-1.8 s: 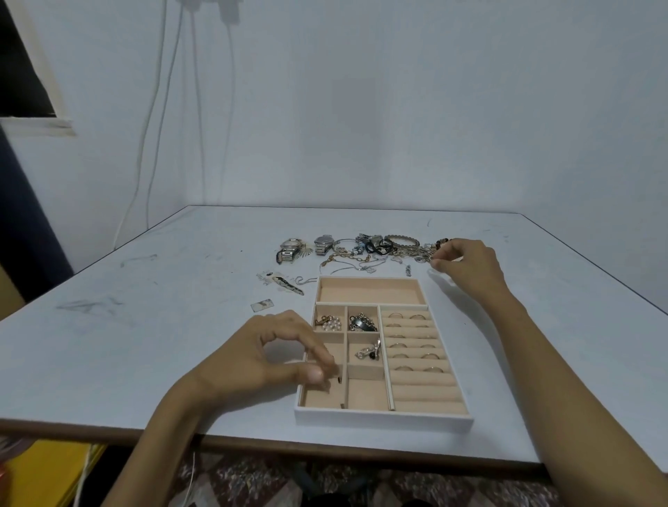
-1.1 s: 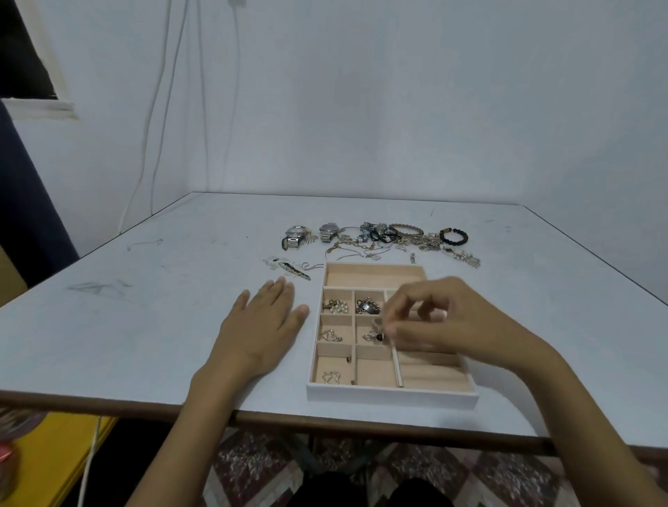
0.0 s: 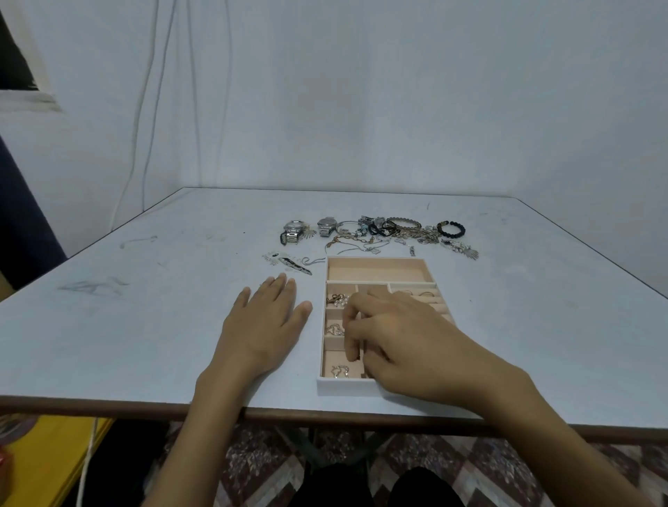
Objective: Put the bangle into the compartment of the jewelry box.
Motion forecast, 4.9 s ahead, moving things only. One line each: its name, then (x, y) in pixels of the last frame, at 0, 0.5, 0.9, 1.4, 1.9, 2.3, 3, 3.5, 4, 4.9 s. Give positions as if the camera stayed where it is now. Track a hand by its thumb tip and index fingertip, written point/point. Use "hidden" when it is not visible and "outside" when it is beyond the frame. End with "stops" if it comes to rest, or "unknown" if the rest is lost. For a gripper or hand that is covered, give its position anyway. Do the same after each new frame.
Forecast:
long silver dangling earring: hidden hidden hidden hidden (419, 233) (437, 184) (434, 194) (428, 196) (418, 201) (364, 200)
small silver earring: hidden hidden hidden hidden hidden (377, 242) (380, 216) (376, 162) (358, 177) (335, 278)
left hand: (304, 299)/(293, 272) (305, 299)/(293, 272) (305, 299)/(294, 271) (325, 244)/(327, 247) (359, 239)/(360, 239) (365, 243)/(379, 243) (381, 211)/(375, 214) (373, 161)/(377, 161) (356, 179)/(356, 179) (331, 277)/(333, 274)
right hand: (363, 339)/(345, 352) (395, 297)/(366, 292) (458, 270)/(439, 268) (408, 249)/(419, 247) (420, 230)/(421, 232) (437, 187)/(436, 186) (435, 195)/(436, 195) (427, 199)/(430, 198) (420, 202)/(424, 200) (371, 208)/(364, 198)

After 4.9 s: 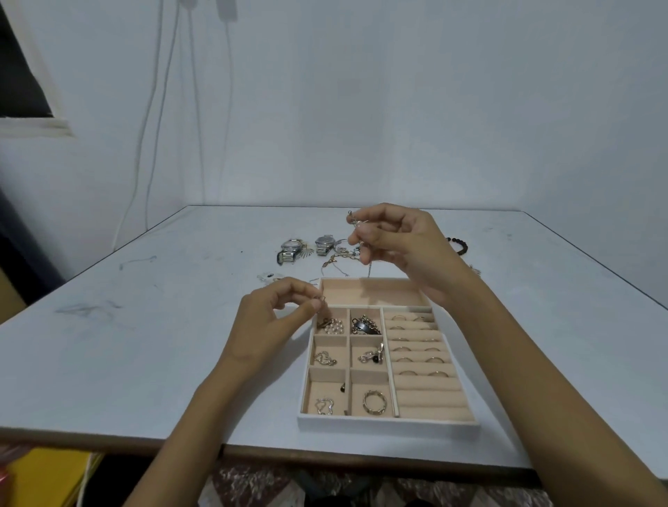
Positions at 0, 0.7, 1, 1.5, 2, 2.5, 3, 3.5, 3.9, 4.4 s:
long silver dangling earring: (353, 223) (350, 239) (326, 263) (321, 339) (323, 356) stops
gold link chain bracelet: (336, 259) (336, 259) (336, 259) (336, 259) (336, 259) (336, 259) (336, 259) (337, 250) (333, 228) (336, 211)
left hand: (319, 303)/(321, 299) (293, 300)/(300, 288) (299, 308)/(293, 285) (300, 309)/(293, 286) (299, 309)/(293, 286) (291, 290)/(296, 286) (327, 255)/(332, 255) (327, 235)/(324, 241) (323, 204)/(325, 208) (329, 181)/(331, 183)
right hand: (358, 232)/(351, 222) (356, 245)/(347, 241) (332, 263)/(326, 258) (321, 335)/(319, 331) (320, 355)/(320, 350) (402, 251)/(400, 255) (425, 267)/(419, 269) (431, 256)/(424, 257) (402, 259)/(407, 258) (411, 247)/(414, 252)

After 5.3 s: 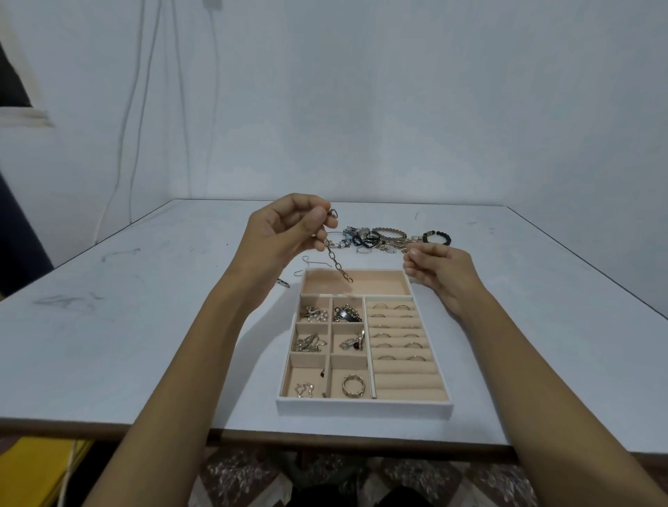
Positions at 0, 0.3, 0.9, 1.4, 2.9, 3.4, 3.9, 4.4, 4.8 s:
gold link chain bracelet: (331, 249) (339, 263) (344, 287) (347, 300) (356, 338) (349, 342) stops
wavy silver earring: (404, 251) (407, 253) (401, 249) (400, 247) (400, 248) (400, 250) (371, 275) (351, 383) (351, 377)
left hand: (324, 214)/(331, 209) (336, 231)/(345, 228) (346, 257)/(353, 253) (348, 266)/(356, 262) (359, 333)/(360, 325) (339, 287)/(342, 288) (291, 285)/(289, 276) stops
right hand: (411, 255)/(407, 250) (415, 254)/(418, 248) (407, 249)/(412, 245) (406, 245)/(410, 241) (406, 246)/(409, 242) (404, 249)/(408, 245) (372, 279)/(374, 270) (349, 378)/(335, 376) (348, 367)/(332, 367)

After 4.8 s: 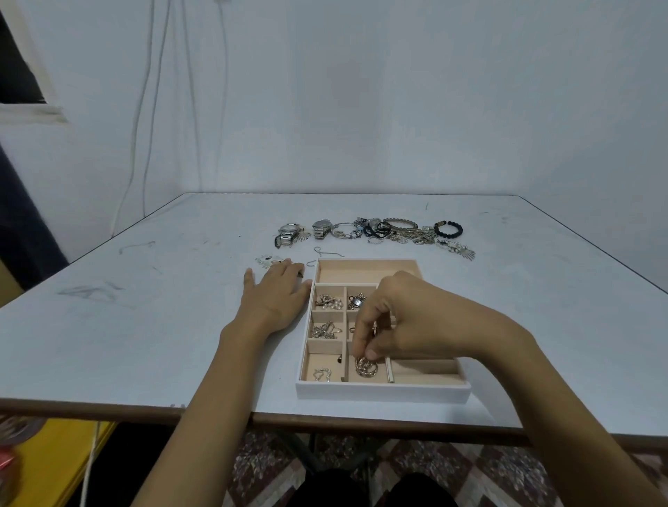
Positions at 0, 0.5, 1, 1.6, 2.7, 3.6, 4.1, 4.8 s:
pearl bracelet with dark charm: (451, 247) (451, 247) (451, 247) (454, 241) (404, 205) (356, 184) (336, 230) (339, 314)
thin silver hoop: hidden hidden hidden hidden hidden (429, 233) (421, 210) (431, 226)
left hand: (305, 276)/(302, 265) (305, 277)/(302, 265) (306, 277)/(303, 264) (305, 275)/(303, 264) (384, 205)/(387, 210) (344, 178)/(351, 173) (329, 225)/(337, 221) (337, 306)/(345, 298)
right hand: (365, 353)/(350, 353) (359, 356)/(342, 361) (455, 233)/(439, 225) (459, 237)/(455, 236) (404, 208)/(402, 203) (437, 229)/(430, 231) (421, 208)/(416, 210) (428, 224)/(422, 226)

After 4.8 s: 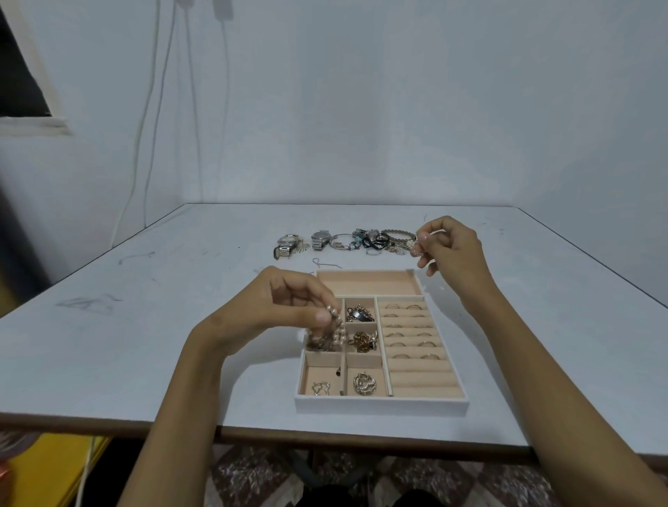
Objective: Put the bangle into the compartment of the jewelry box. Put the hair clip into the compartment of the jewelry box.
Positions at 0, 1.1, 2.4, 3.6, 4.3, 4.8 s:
pearl bracelet with dark charm: (333, 329) (323, 369) (321, 378) stops
thin silver hoop: (428, 238) (428, 239) (360, 292) (331, 379) stops
left hand: (332, 320)/(340, 312) (322, 361)/(331, 350) (290, 296)/(288, 275) (291, 295)/(289, 274) (292, 295)/(289, 275) (308, 245)/(311, 247)
right hand: (425, 236)/(419, 238) (425, 236)/(421, 238) (352, 281)/(350, 282) (321, 317)/(318, 320) (458, 264)/(460, 261) (464, 250)/(462, 250)

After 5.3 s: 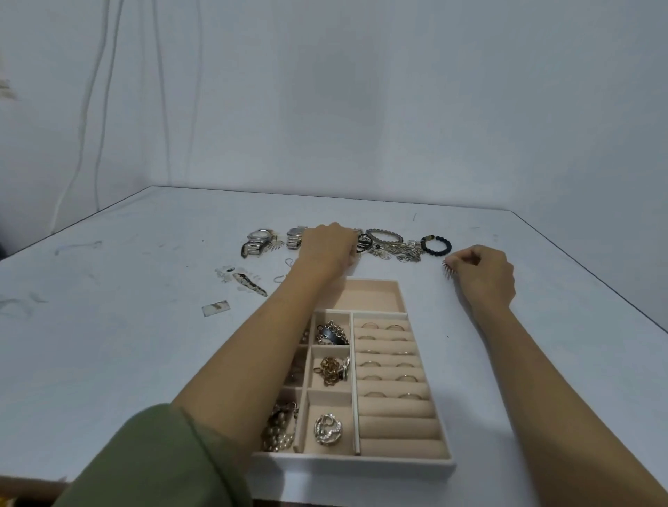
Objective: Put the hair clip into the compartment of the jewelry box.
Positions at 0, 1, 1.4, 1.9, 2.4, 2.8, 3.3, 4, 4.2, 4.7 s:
metal comb hair clip: (450, 269) (435, 256) (374, 261) (345, 292) (343, 298) (341, 303) (340, 307) (328, 330) stops
small beaded hoop: hidden (300, 261) (291, 296) (294, 329) (298, 331) (296, 332) stops
left hand: (349, 247)/(351, 246) (290, 246)/(291, 250) (284, 277)/(288, 283) (300, 308)/(306, 308) (306, 323)/(309, 315) (304, 317)/(305, 312) (297, 310)/(295, 313) (262, 299)/(263, 274) stops
right hand: (452, 258)/(451, 257) (430, 245)/(432, 246) (364, 251)/(366, 247) (335, 279)/(341, 277) (332, 287)/(339, 284) (331, 294)/(337, 289) (329, 298)/(337, 293) (320, 318)/(325, 312) (319, 328)/(325, 321) (314, 310)/(323, 316)

